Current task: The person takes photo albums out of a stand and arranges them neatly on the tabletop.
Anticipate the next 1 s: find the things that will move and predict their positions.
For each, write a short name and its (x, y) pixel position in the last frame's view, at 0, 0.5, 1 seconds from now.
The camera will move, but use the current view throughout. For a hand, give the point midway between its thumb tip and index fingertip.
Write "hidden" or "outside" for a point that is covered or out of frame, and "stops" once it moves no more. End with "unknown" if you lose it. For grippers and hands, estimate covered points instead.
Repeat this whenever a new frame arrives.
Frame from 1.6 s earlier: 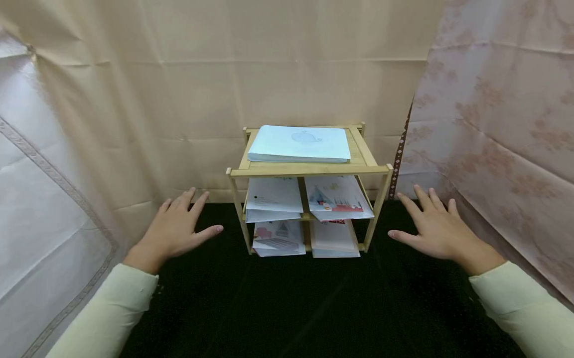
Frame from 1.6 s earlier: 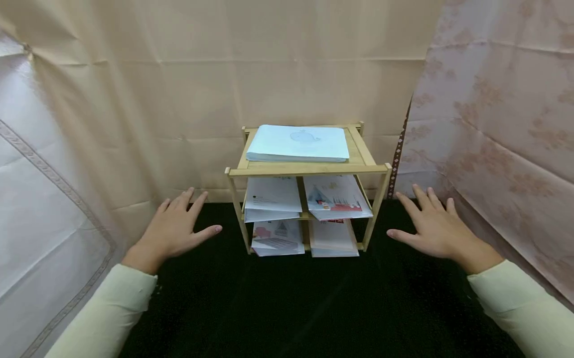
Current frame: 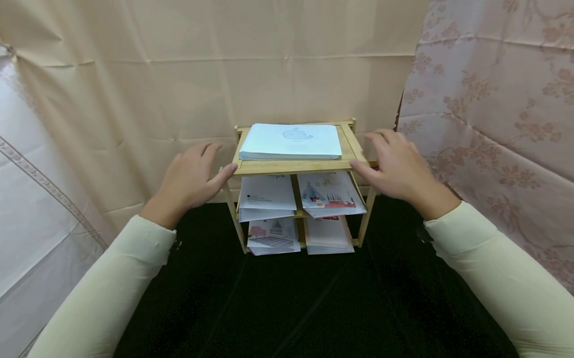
left hand: (230, 156) (240, 154) (245, 156)
right hand: (357, 148) (346, 150) (341, 151)

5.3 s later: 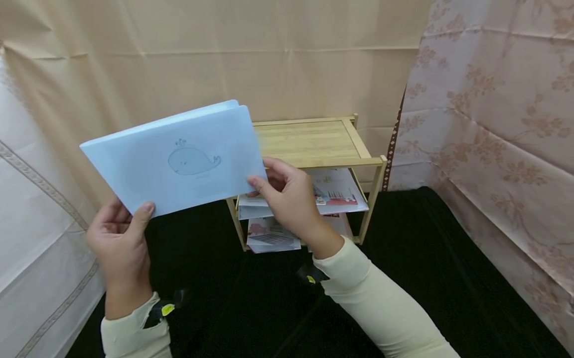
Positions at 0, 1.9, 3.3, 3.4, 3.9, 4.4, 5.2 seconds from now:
light blue whale photo album: (181, 159) (159, 199) (188, 228) (188, 227) (191, 228) (193, 229) (189, 232)
left hand: (142, 193) (120, 217) (159, 242) (159, 243) (158, 243) (158, 246) (170, 220)
right hand: (250, 171) (210, 218) (221, 240) (221, 239) (221, 245) (222, 249) (232, 249)

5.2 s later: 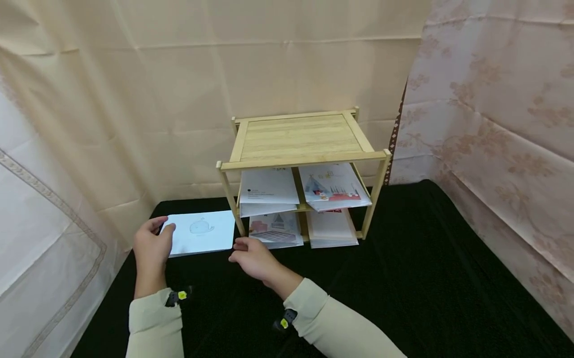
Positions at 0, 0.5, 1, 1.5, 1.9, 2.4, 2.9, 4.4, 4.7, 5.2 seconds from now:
white photo album with Chinese lettering: (268, 187) (268, 187) (268, 187) (268, 187) (268, 187) (268, 187) (268, 187) (268, 205) (269, 208) (270, 217)
left hand: (170, 219) (192, 197) (222, 203) (240, 207) (243, 210) (247, 212) (247, 211) (238, 214) (240, 216) (243, 224)
right hand: (234, 248) (250, 236) (280, 215) (290, 212) (290, 213) (287, 215) (286, 217) (297, 217) stops

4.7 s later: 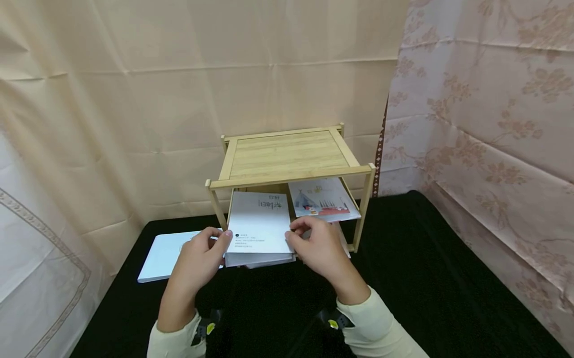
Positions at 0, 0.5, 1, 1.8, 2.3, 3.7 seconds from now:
white photo album with Chinese lettering: (259, 223) (261, 232) (260, 240) (260, 249) (255, 249) (212, 261)
left hand: (230, 233) (233, 240) (233, 239) (240, 251) (233, 250) (194, 260)
right hand: (288, 232) (289, 233) (287, 234) (283, 246) (280, 245) (239, 259)

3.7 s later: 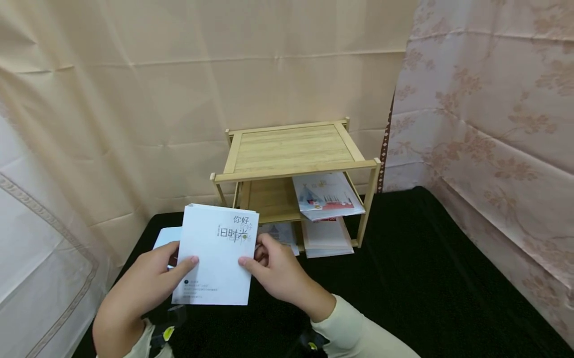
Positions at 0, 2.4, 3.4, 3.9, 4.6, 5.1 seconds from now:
white photo album with Chinese lettering: (216, 255) (163, 298) (153, 299) stops
right hand: (243, 253) (178, 311) (191, 306) (198, 293) (232, 262) (258, 251)

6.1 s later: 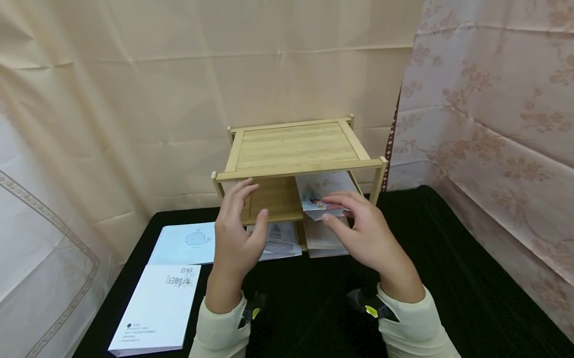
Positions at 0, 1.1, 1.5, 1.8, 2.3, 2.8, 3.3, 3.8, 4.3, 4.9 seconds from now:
left hand: (262, 198) (298, 208) (307, 213) stops
right hand: (323, 209) (340, 196) (343, 196) (341, 199) (342, 201) (341, 203) (340, 205) (339, 205) (339, 205) (344, 205)

